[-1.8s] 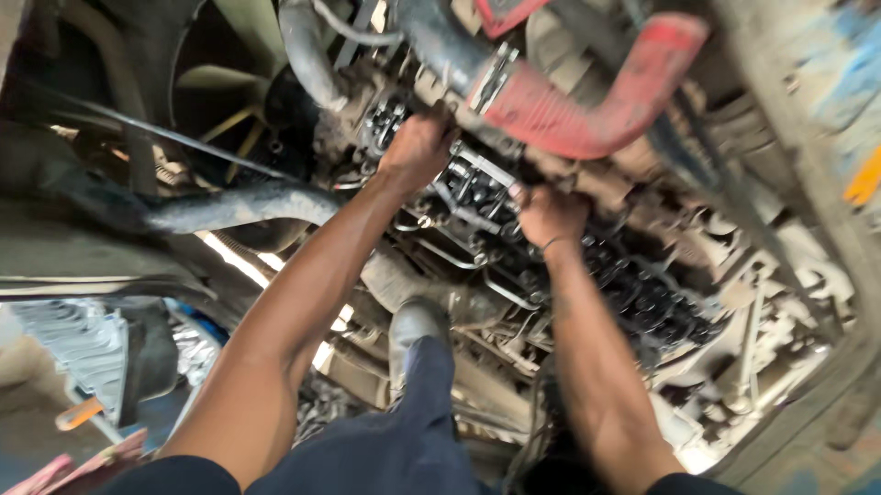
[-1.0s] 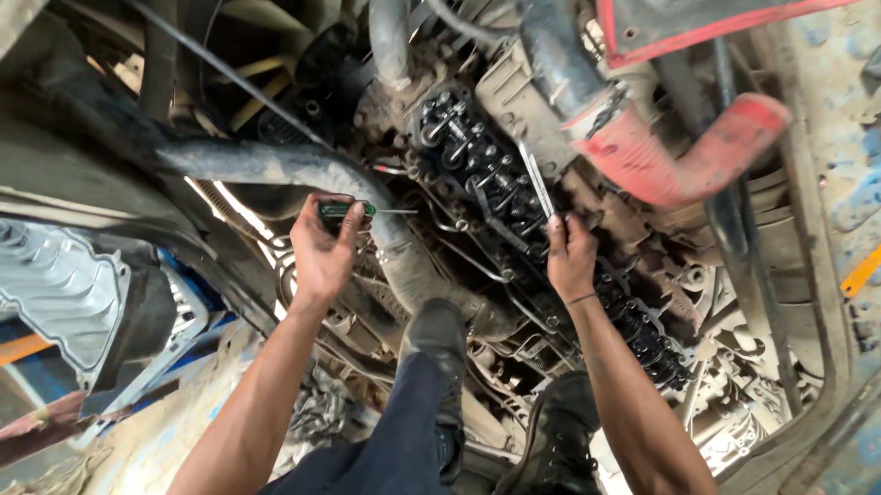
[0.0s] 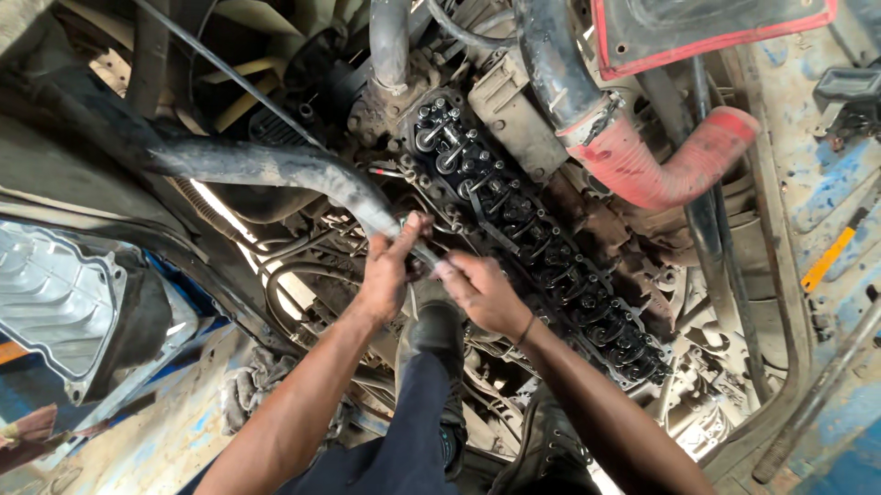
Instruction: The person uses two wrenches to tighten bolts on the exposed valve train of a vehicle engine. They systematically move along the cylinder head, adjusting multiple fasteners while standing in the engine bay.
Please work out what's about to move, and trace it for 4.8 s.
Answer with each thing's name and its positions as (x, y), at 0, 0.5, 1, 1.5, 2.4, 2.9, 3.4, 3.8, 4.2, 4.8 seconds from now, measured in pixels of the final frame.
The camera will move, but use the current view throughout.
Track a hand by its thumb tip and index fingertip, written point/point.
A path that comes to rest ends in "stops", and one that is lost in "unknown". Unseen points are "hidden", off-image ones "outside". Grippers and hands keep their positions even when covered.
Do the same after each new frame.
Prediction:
silver ring wrench: (424, 253) (272, 285) (281, 301) (292, 310) (297, 317) (302, 318) (302, 316) (308, 320) stops
green-handled screwdriver: (410, 234) (297, 311) (303, 328) (311, 329) (315, 341) (318, 345) hidden hidden hidden hidden
left hand: (404, 219)/(418, 228) (265, 254)/(288, 273) (270, 272)/(295, 293) (287, 278)/(309, 300) (290, 285)/(311, 304) (294, 287)/(313, 305) (298, 286)/(318, 304) (304, 289)/(323, 306) (308, 290)/(327, 307) (312, 290)/(330, 310)
right hand: (451, 264)/(451, 274) (477, 200)/(470, 194) (473, 192)/(470, 192) (483, 236)/(496, 223) (504, 149)/(518, 144) (505, 148)/(518, 147) (487, 226)/(500, 217) (487, 238)/(494, 229) (485, 233)/(491, 223) (488, 240)/(496, 230)

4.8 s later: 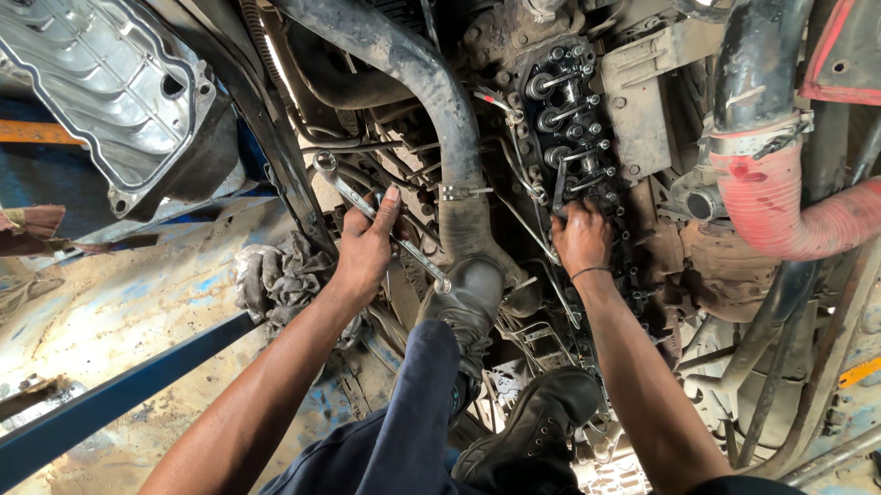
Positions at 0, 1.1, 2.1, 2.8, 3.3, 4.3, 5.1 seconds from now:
silver ring wrench: (383, 223) (391, 220) (397, 225) (398, 222) (464, 216) hidden outside
green-handled screwdriver: hidden (398, 242) (403, 248) (405, 247) hidden hidden outside
thin metal feeler gauge: (559, 191) (570, 195) (573, 199) (578, 237) (648, 231) hidden (478, 163)
left hand: (394, 191)/(400, 219) (402, 189)/(403, 211) (411, 193)/(411, 218) (411, 191)/(414, 216) (492, 189)/(484, 219) (673, 227)/(662, 205) (487, 170)/(483, 177)
right hand: (554, 217)/(566, 210) (564, 223)/(576, 216) (567, 225)/(576, 221) (578, 267)/(586, 263) (617, 259)/(621, 250) (826, 300)/(837, 274) outside

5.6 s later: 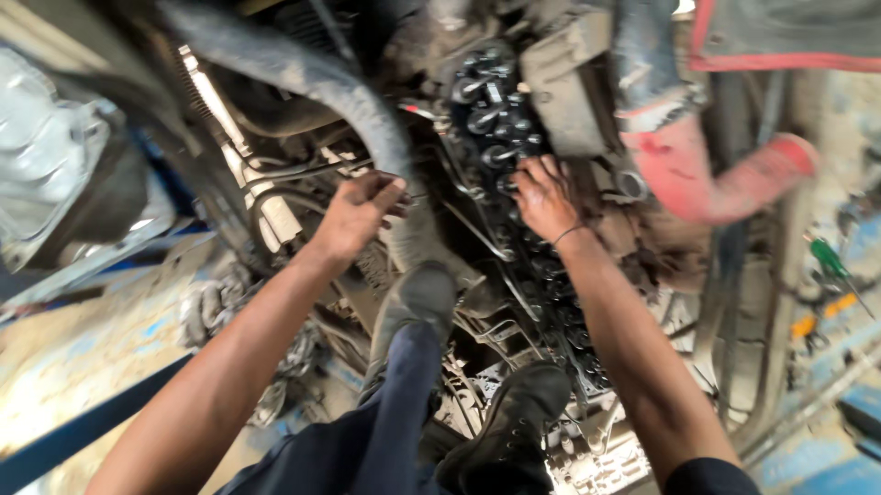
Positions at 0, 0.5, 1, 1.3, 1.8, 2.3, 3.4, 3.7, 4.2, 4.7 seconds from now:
thin metal feeler gauge: (399, 197) (373, 196) (359, 201) (353, 208) (350, 214) (354, 216) (360, 223) (361, 226) (406, 197) (451, 168)
left hand: (399, 184)/(402, 189) (372, 192)/(377, 198) (357, 202)/(364, 206) (352, 209)/(359, 214) (349, 209)/(357, 212) (350, 211)/(357, 214) (355, 213)/(362, 219) (357, 215)/(365, 222) (361, 207)/(369, 215) (473, 167)/(466, 161)
right hand: (516, 194)/(514, 183) (521, 177)/(519, 182) (514, 183)/(513, 181) (499, 161)/(500, 155) (505, 153)/(503, 159) (505, 150)/(506, 154) (506, 150)/(506, 155) (503, 154)/(504, 156) (561, 162)/(559, 148) (617, 290)/(622, 276)

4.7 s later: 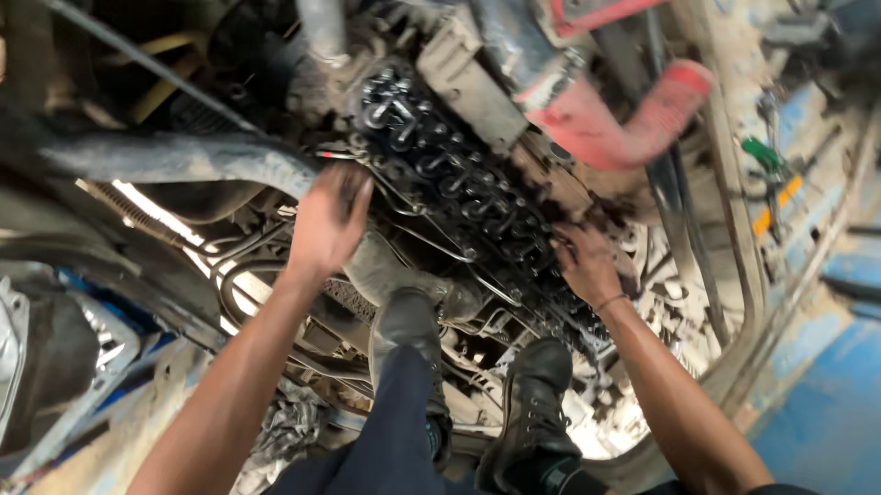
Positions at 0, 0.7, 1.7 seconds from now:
left hand: (363, 190)/(357, 185) (374, 137)/(348, 96) (442, 183)/(414, 139)
right hand: (558, 241)/(557, 226) (578, 267)/(586, 256) (540, 282)/(552, 271)

